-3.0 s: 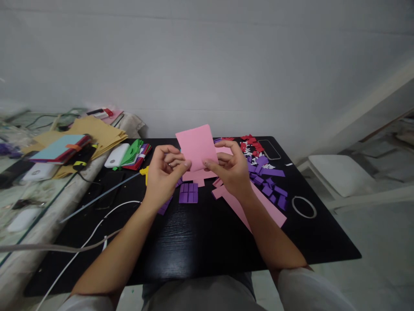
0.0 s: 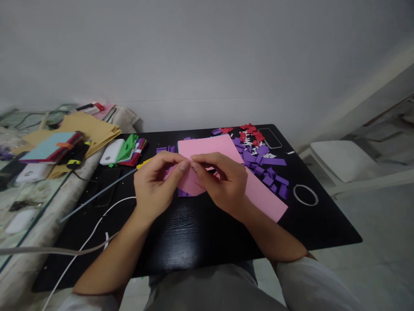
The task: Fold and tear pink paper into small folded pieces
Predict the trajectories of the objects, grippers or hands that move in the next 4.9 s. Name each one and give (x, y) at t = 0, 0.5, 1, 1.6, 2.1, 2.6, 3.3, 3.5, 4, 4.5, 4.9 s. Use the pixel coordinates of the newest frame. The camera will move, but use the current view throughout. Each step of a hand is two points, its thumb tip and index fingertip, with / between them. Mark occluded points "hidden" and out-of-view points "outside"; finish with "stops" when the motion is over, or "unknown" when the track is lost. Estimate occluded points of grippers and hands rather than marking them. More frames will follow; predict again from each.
creased pink paper strip: (190, 178) (190, 182) (173, 168) (172, 166) (172, 164) (173, 163) (173, 162) (174, 161) (196, 168) (194, 158) (195, 161)
left hand: (186, 163)/(187, 163) (184, 162)/(185, 165) (151, 146)/(153, 149) (146, 145)/(148, 147) (147, 145)/(148, 146) (148, 143)/(148, 145) (146, 142)/(147, 145) (149, 142)/(148, 143) (191, 182)/(197, 186) (173, 154)/(167, 144) (174, 154)/(171, 154)
right hand: (194, 165)/(190, 161) (192, 166)/(189, 163) (191, 169)/(197, 167) (195, 164)/(206, 152) (193, 163)/(196, 164) (192, 162)/(196, 163) (186, 168)/(193, 172) (187, 166)/(196, 171) (198, 154)/(194, 151) (207, 148)/(209, 140) (211, 148)/(210, 143)

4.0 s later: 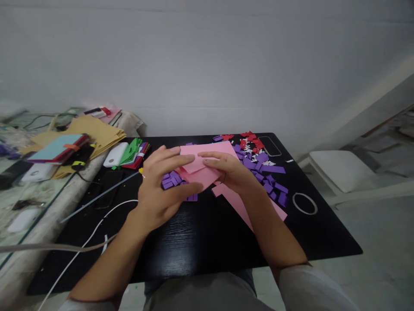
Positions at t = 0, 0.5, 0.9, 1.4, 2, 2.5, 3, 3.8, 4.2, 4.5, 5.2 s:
creased pink paper strip: (199, 173) (198, 163) (198, 166) (198, 166) (196, 168) (197, 169) (190, 176) (190, 181) (190, 189) (191, 193) (187, 186)
left hand: (195, 186)/(200, 190) (179, 159)/(173, 149) (178, 158)/(176, 158) (179, 160)/(178, 159) (175, 160)/(175, 159) (173, 160)/(174, 164) (188, 168)/(187, 170) (185, 167)/(184, 168) (192, 172)/(193, 174) (193, 173)/(193, 176) (186, 164)/(184, 168)
right hand: (201, 160)/(197, 156) (210, 154)/(212, 146) (214, 154)/(213, 149) (215, 152)/(215, 151) (214, 155)/(215, 154) (211, 154)/(212, 158) (196, 167)/(198, 164) (199, 168)/(201, 170) (195, 175)/(197, 177) (196, 177)/(197, 178) (199, 173)/(200, 172)

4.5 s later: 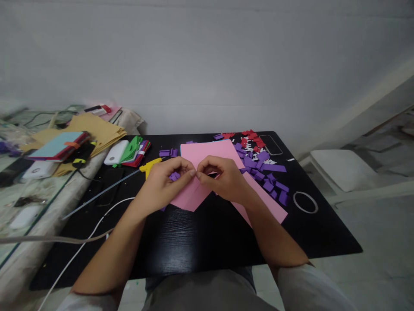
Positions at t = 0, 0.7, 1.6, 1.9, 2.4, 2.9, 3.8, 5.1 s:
creased pink paper strip: (191, 191) (188, 184) (186, 187) (183, 181) (192, 183) (198, 194) (188, 181) (196, 161)
left hand: (194, 172)/(194, 175) (187, 163)/(184, 167) (192, 174)/(194, 174) (184, 165)/(183, 167) (190, 167)/(190, 169) (191, 178)/(190, 183) (182, 163)/(182, 167) (188, 160)/(185, 152)
right hand: (197, 175)/(198, 176) (200, 171)/(201, 170) (196, 176)/(197, 176) (205, 168)/(207, 169) (196, 170)/(198, 171) (196, 179)/(196, 180) (210, 166)/(213, 167) (205, 159)/(209, 158)

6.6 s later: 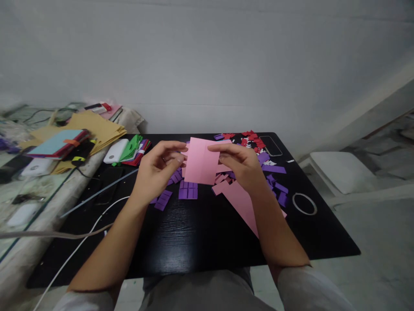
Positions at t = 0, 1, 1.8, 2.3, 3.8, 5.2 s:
creased pink paper strip: (202, 161) (211, 156) (203, 160) (200, 163) (192, 178) (205, 199)
left hand: (186, 159)/(184, 147) (184, 169)/(178, 180) (182, 149)/(184, 145) (187, 158)/(189, 151) (192, 164)/(190, 158) (177, 168)/(177, 165)
right hand: (218, 156)/(209, 150) (218, 152)/(221, 136) (216, 151)/(219, 140) (211, 154)/(214, 143) (200, 164)/(203, 157) (209, 184)/(207, 181)

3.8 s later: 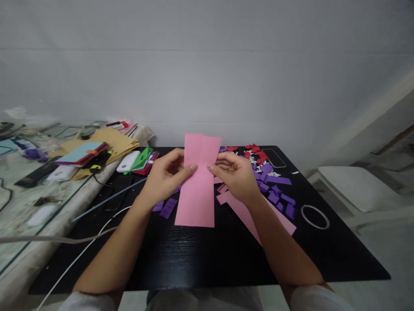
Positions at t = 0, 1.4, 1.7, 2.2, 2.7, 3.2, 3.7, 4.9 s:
creased pink paper strip: (198, 179) (209, 204) (214, 232) (211, 228) (215, 229) (210, 222) stops
folded purple paper piece: (168, 208) (168, 208) (168, 208) (173, 201) (209, 211) (207, 206) stops
left hand: (198, 166)/(196, 161) (184, 173)/(184, 171) (170, 190)/(167, 195) (174, 206)/(169, 201) (209, 222)/(210, 210) (204, 213)/(205, 207) (205, 214)/(204, 207) (201, 210)/(202, 206)
right hand: (204, 166)/(207, 161) (213, 188)/(211, 186) (213, 212)/(207, 214) (209, 219)/(208, 205) (216, 211)/(212, 205) (213, 209)/(214, 204) (214, 209)/(213, 204) (215, 207)/(215, 203)

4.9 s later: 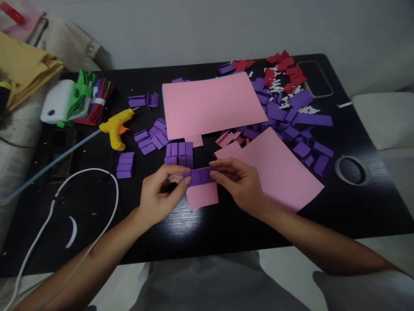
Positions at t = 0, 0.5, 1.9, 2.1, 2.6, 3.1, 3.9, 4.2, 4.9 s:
creased pink paper strip: (202, 193) (202, 197) (201, 199) (200, 201) (196, 204) (192, 205) (200, 209) (199, 208) (201, 195)
folded purple paper piece: (199, 176) (198, 179) (198, 181) (197, 181) (194, 180) (194, 180) (198, 187) (197, 183) hidden
left hand: (188, 178)/(188, 173) (190, 178)/(195, 172) (193, 179)/(195, 174) (193, 178)/(194, 174) (192, 174)/(191, 171) (193, 174)/(191, 170) (197, 180)/(197, 180) (193, 174)/(197, 177) (195, 183)/(192, 182)
right hand: (210, 173)/(210, 165) (208, 175)/(209, 171) (206, 179)/(205, 171) (209, 178)/(204, 170) (211, 189)/(203, 167) (209, 191)/(202, 165) (213, 185)/(199, 187) (211, 184)/(202, 183) (205, 184)/(206, 180)

